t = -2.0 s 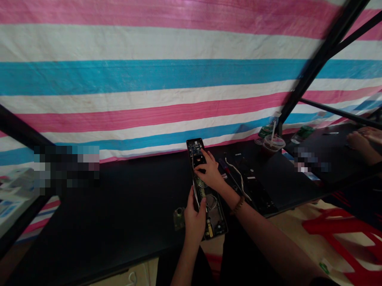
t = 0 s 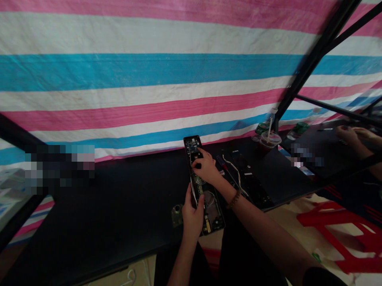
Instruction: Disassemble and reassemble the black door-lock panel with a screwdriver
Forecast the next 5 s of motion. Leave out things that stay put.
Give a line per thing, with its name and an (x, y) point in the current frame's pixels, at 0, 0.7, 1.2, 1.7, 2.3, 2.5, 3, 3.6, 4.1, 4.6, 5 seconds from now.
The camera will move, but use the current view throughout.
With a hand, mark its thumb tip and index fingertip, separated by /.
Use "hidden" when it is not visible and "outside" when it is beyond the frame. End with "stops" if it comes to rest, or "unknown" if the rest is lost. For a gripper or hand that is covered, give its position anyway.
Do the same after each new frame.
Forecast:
left hand: (201, 194)/(191, 183) (201, 194)/(191, 183) (199, 194)/(191, 183) (200, 204)/(196, 193) (199, 202)/(199, 192) (200, 202)/(198, 191) (200, 202)/(198, 191) (201, 199)/(192, 186) (201, 198)/(191, 185) (201, 198)/(191, 185) (198, 197)/(192, 185)
right hand: (195, 169)/(192, 169) (195, 169)/(192, 162) (196, 167)/(192, 159) (191, 174)/(184, 166) (194, 158)/(195, 158) (196, 155)/(200, 152) (190, 154)/(187, 154) stops

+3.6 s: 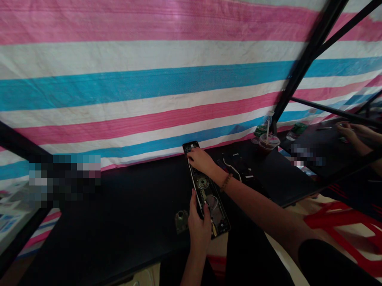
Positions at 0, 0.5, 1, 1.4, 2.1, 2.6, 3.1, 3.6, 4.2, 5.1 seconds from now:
white connector cable: (236, 171) (236, 171) (236, 171) (236, 171) (241, 180) (242, 185) (242, 191) (248, 176) (249, 175) hidden
right hand: (189, 159)/(188, 160) (190, 158)/(188, 160) (190, 158)/(187, 160) (189, 158)/(187, 159) (229, 157)/(226, 158) (223, 152)/(221, 151) (202, 155)/(202, 157) stops

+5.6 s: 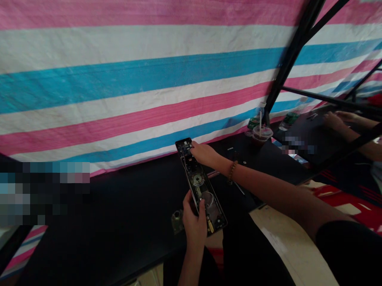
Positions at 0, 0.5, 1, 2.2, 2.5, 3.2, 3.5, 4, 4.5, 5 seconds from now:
small olive metal plate: (177, 222) (177, 222) (177, 222) (181, 218) (182, 213) (196, 180) (200, 180) stops
left hand: (200, 200)/(191, 191) (200, 200)/(191, 191) (200, 200)/(190, 190) (180, 216)/(176, 210) (179, 209)/(176, 205) (193, 178)/(191, 174) (198, 178)/(197, 174) (198, 180)/(198, 175) (197, 186)/(187, 176) (198, 195)/(187, 185)
right hand: (193, 153)/(194, 154) (194, 153)/(193, 154) (194, 152)/(194, 153) (196, 180)/(193, 178) (197, 180)/(192, 177) (201, 183)/(195, 175) (207, 184)/(204, 172) (211, 182)/(207, 176) (225, 169)/(221, 162) (223, 174)/(219, 164)

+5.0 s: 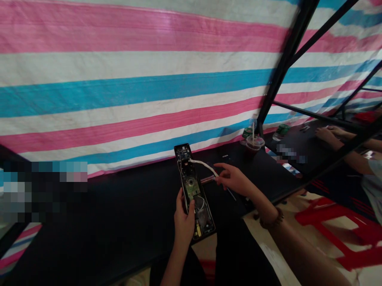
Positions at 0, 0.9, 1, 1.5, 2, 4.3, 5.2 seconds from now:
white connector cable: (214, 172) (202, 195) stops
black metal back plate: (240, 174) (240, 174) (240, 174) (240, 174) (238, 179) (198, 193) (193, 187)
screwdriver with purple and red handle: (227, 189) (218, 177) stops
left hand: (191, 199)/(181, 189) (171, 208)/(169, 202) (161, 209)/(160, 205) (163, 207)/(161, 202) (198, 228)/(209, 216) (174, 202)/(163, 184) (188, 207)/(181, 195)
right hand: (214, 180)/(212, 170) (221, 190)/(216, 190) (224, 182)/(220, 182) (226, 177)/(226, 175) (254, 204)/(250, 197) (229, 243)/(231, 218) (206, 220)/(210, 200)

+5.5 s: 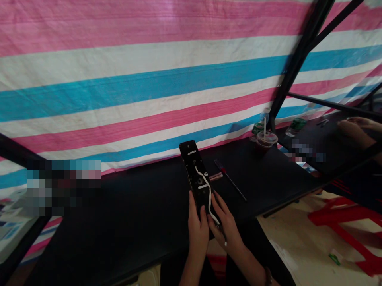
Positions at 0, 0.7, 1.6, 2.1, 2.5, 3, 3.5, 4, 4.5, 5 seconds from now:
left hand: (201, 205)/(192, 191) (197, 194)/(188, 183) (198, 192)/(188, 182) (197, 194)/(188, 183) (197, 195)/(188, 184) (199, 196)/(188, 184) (199, 197)/(191, 184) (197, 197)/(187, 185) (197, 197)/(188, 185) (195, 202)/(189, 190)
right hand: (212, 215)/(211, 195) (219, 245)/(209, 203) (217, 229)/(212, 228) (213, 229)/(212, 229) (209, 227)/(209, 226) (217, 228)/(210, 223) (214, 225)/(211, 226) (211, 223)/(210, 222) (203, 171)/(201, 170) (208, 168)/(208, 167)

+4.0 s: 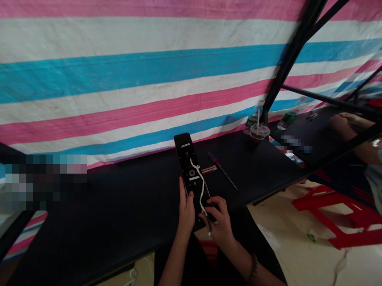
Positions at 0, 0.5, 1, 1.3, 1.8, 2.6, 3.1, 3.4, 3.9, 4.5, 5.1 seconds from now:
screwdriver with purple and red handle: (222, 170) (222, 170) (222, 170) (216, 159) (237, 145) (222, 157) (222, 156) (225, 156) (240, 156) hidden (177, 77)
left hand: (190, 189)/(180, 178) (190, 189)/(181, 177) (188, 194)/(182, 182) (156, 197)/(157, 194) (162, 193)/(166, 193) (182, 198)/(183, 198) (183, 198)/(184, 199) (186, 202)/(186, 203) (171, 190)/(174, 195) (181, 163)/(173, 158) (186, 174)/(179, 166)
right hand: (203, 213)/(203, 213) (196, 164)/(194, 162) (202, 161)/(201, 160) (212, 162)/(217, 159) (239, 144)/(238, 144) (232, 170)/(230, 171) (232, 171)/(229, 171) (235, 171)/(231, 173) (236, 176)/(230, 179) (201, 122)/(197, 132) (194, 120)/(191, 128)

